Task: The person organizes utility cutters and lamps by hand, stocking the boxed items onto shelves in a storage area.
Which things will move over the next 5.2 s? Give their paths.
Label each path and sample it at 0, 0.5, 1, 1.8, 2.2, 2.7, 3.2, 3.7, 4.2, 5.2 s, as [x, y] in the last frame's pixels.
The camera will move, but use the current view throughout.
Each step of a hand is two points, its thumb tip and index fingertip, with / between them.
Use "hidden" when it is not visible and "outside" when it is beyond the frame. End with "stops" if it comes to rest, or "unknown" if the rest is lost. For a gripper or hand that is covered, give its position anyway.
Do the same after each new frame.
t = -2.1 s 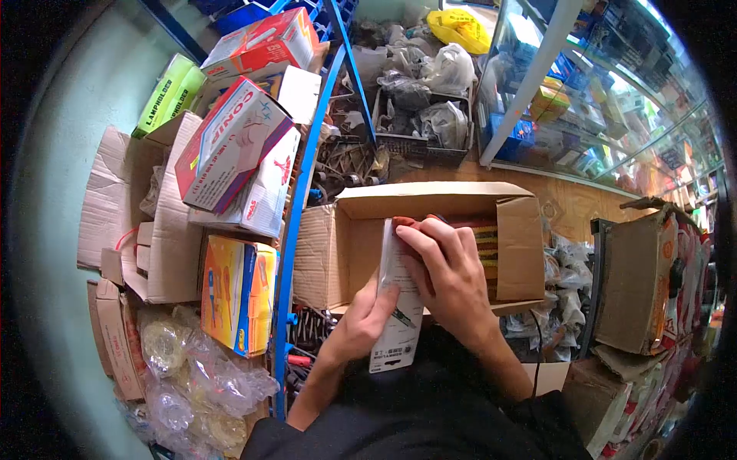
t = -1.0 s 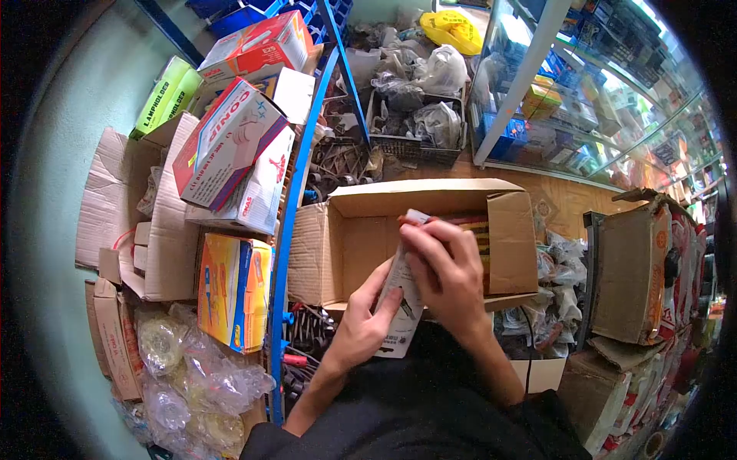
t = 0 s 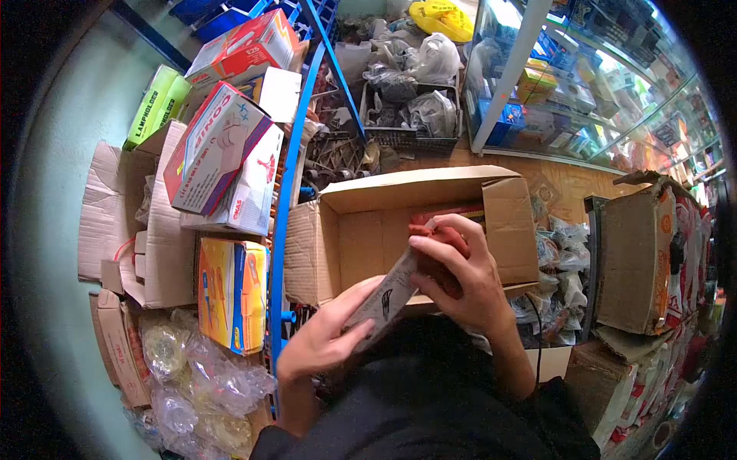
green utility cutter in white blister pack: [386, 299] [366, 259] [354, 261] [392, 278] [402, 295] [402, 293] [396, 277] [403, 301] [391, 294] [336, 261]
reddish-brown cloth: [441, 247] [443, 268] [408, 281] [384, 246] [424, 209] [439, 209] [433, 256] [412, 223] [392, 228] [368, 281]
left hand: [370, 326]/[387, 277] [345, 293]/[338, 240] [335, 254]/[358, 249] [385, 289]/[366, 249] [380, 277]/[413, 283] [375, 280]/[413, 282] [380, 259]/[396, 250] [393, 278]/[421, 284] [373, 261]/[396, 251] [328, 241]/[345, 210]
right hand: [420, 274]/[420, 235] [416, 272]/[420, 258] [398, 288]/[407, 265] [376, 257]/[385, 245] [411, 216]/[428, 201] [437, 206]/[441, 198] [405, 258]/[414, 234] [396, 245]/[415, 223] [384, 247]/[395, 227] [368, 302]/[372, 278]

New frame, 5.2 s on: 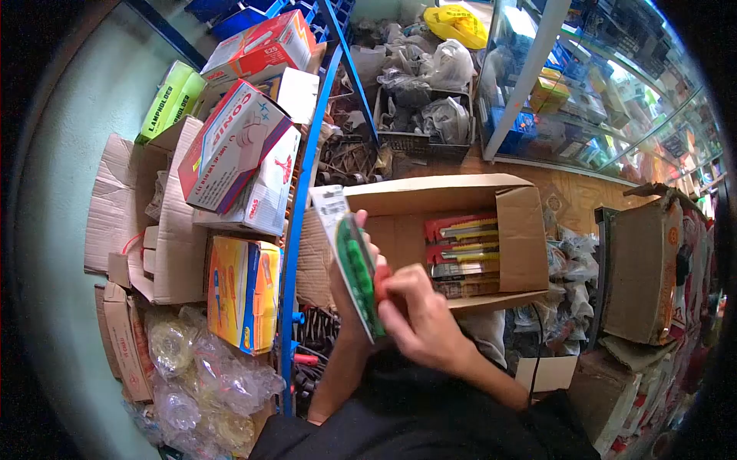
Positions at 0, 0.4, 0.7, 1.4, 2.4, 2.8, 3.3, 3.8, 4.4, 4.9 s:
green utility cutter in white blister pack: [352, 264] [394, 283] [391, 267] [423, 284] [414, 282] [420, 285] [412, 304] [404, 288] [395, 299] [398, 287]
reddish-brown cloth: [385, 285] [408, 230] [401, 280] [455, 229] [428, 250] [477, 244] [465, 262] [403, 277] [414, 251] [452, 256]
left hand: [346, 245]/[363, 214] [384, 254]/[408, 233] [387, 251]/[410, 227] [394, 263]/[433, 259] [389, 249]/[415, 249] [395, 256]/[419, 240] [393, 259]/[416, 234] [368, 237]/[401, 216] [376, 251]/[395, 237] [365, 239]/[387, 234]
right hand: [384, 306]/[389, 283] [397, 260]/[414, 223] [392, 303]/[398, 277] [438, 241]/[456, 209] [414, 275]/[420, 255] [472, 245]/[455, 208] [453, 268]/[439, 244] [403, 292]/[409, 269] [404, 250]/[411, 243] [442, 248]/[441, 236]

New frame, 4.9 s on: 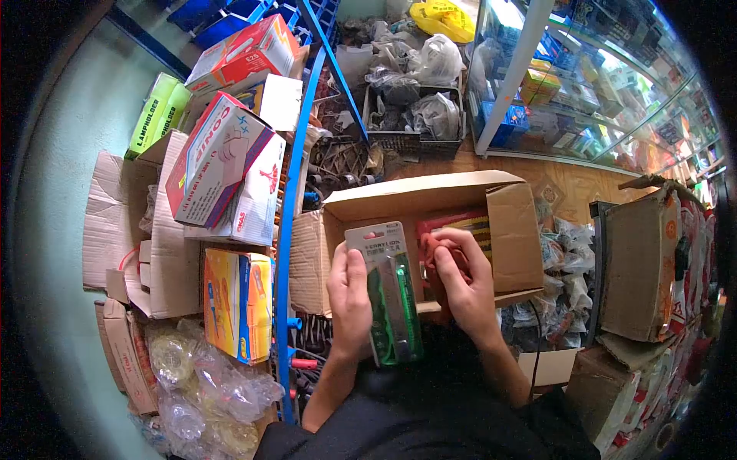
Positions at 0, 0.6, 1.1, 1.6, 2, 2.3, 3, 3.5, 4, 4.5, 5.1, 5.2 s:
green utility cutter in white blister pack: [387, 294] [390, 289] [357, 262] [362, 252] [370, 265] [376, 277] [399, 273] [355, 255] [346, 234] [359, 229] [359, 235] [382, 246]
reddish-brown cloth: [440, 262] [450, 319] [434, 331] [459, 306] [406, 304] [398, 261] [422, 235] [426, 266] [419, 287] [415, 284] [392, 267] [404, 230]
left hand: [351, 249]/[374, 241] [336, 245]/[385, 215] [283, 210]/[334, 188] [299, 230]/[323, 217] [331, 232]/[355, 236] [350, 247]/[369, 246] [378, 259]/[399, 240] [311, 232]/[360, 205] [324, 234]/[370, 211] [348, 241]/[390, 230] [351, 261]/[384, 238] [373, 270]/[395, 248]
right hand: [430, 254]/[429, 242] [424, 297]/[413, 300] [414, 335]/[407, 323] [448, 290]/[455, 277] [391, 313]/[409, 292] [388, 275]/[405, 256] [408, 241]/[423, 213] [409, 280]/[429, 250] [395, 300]/[421, 267] [395, 294]/[415, 263] [381, 270]/[394, 227] [395, 228]/[408, 183]

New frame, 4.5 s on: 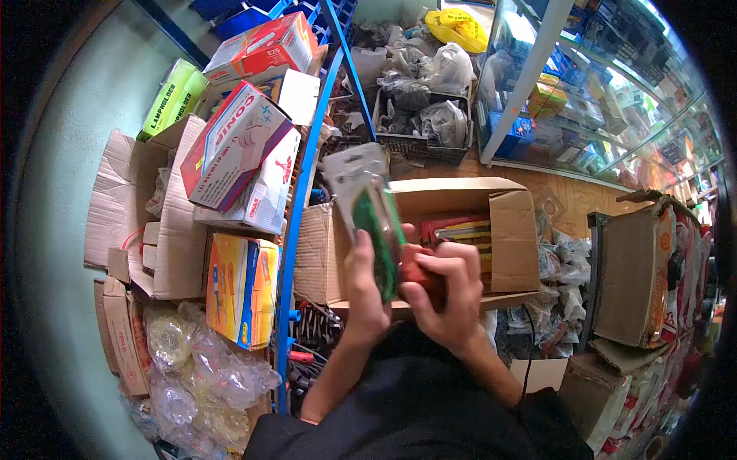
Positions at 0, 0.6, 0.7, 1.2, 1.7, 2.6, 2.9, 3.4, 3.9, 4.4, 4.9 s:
green utility cutter in white blister pack: [370, 222] [370, 227] [390, 240] [334, 238] [384, 254] [365, 223] [363, 236] stops
reddish-brown cloth: [421, 275] [401, 258] [415, 222] [451, 249] [476, 268] [471, 265] [469, 266] stops
left hand: [359, 232]/[398, 224] [361, 251]/[393, 232] [381, 261]/[402, 243] [311, 242]/[331, 212] [372, 250]/[382, 238] [391, 255]/[385, 234] [444, 402]/[466, 398] [424, 422]/[424, 424] [411, 397]/[414, 403] [413, 369]/[411, 397] [391, 362]/[424, 376]
right hand: [402, 284]/[423, 255] [389, 261]/[406, 219] [406, 221]/[422, 179] [386, 310]/[384, 276] [482, 256]/[482, 232] [475, 255]/[473, 232] stops

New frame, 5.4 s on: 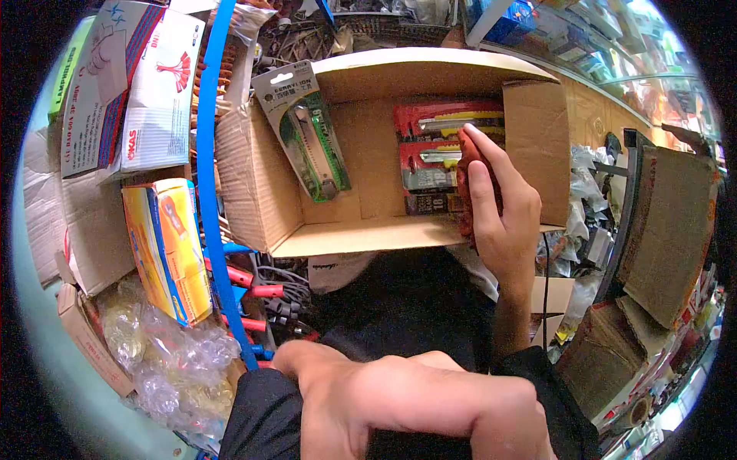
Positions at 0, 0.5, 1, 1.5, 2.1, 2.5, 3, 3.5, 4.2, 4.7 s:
reddish-brown cloth: [468, 178] [469, 178] [468, 173] [469, 174] [469, 175] [470, 175] [470, 166] [539, 190] [539, 185] [533, 185]
yellow utility cutter in red and yellow blister pack: [444, 162] [444, 162] [444, 162] [444, 162] [444, 162] [444, 162] [444, 162] [444, 162] [465, 165] [390, 205]
left hand: outside outside outside outside outside/[483, 457] outside outside [492, 281]/[531, 226] [448, 180]/[440, 148] [323, 234]/[305, 178]
right hand: [477, 163]/[472, 130] [474, 162]/[473, 130] [474, 164]/[474, 131] [474, 166]/[473, 132] [476, 164]/[474, 132] [476, 168]/[476, 133] [479, 166]/[478, 131] [578, 165]/[547, 128] [582, 157]/[551, 122] [586, 163]/[540, 111]

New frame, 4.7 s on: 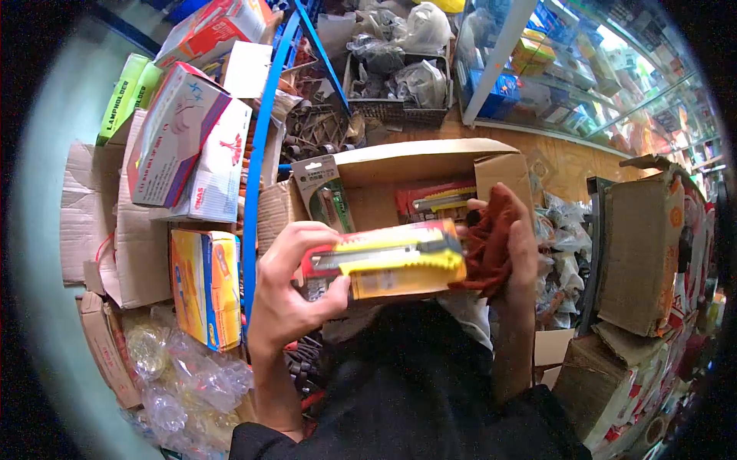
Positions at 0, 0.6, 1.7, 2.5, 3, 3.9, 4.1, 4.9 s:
reddish-brown cloth: [488, 242] [385, 280] [334, 256] [351, 204] [369, 211] [361, 271] [393, 210] [362, 281]
yellow utility cutter in red and yellow blister pack: [386, 260] [296, 248] [329, 246] [372, 275] [377, 275] [335, 243] [369, 272] [333, 228]
left hand: [343, 277]/[334, 241] [256, 243]/[286, 196] [306, 253]/[344, 210] [337, 264]/[362, 230] [324, 265]/[375, 224] [319, 241]/[344, 245] [360, 267]/[371, 255] [301, 212]/[337, 191]
right hand: [523, 218]/[494, 187] [363, 303]/[372, 246] [337, 279]/[319, 231] [355, 225]/[346, 166] [370, 220]/[369, 150] [364, 291]/[358, 237] [397, 226]/[395, 166] [359, 301]/[350, 253]

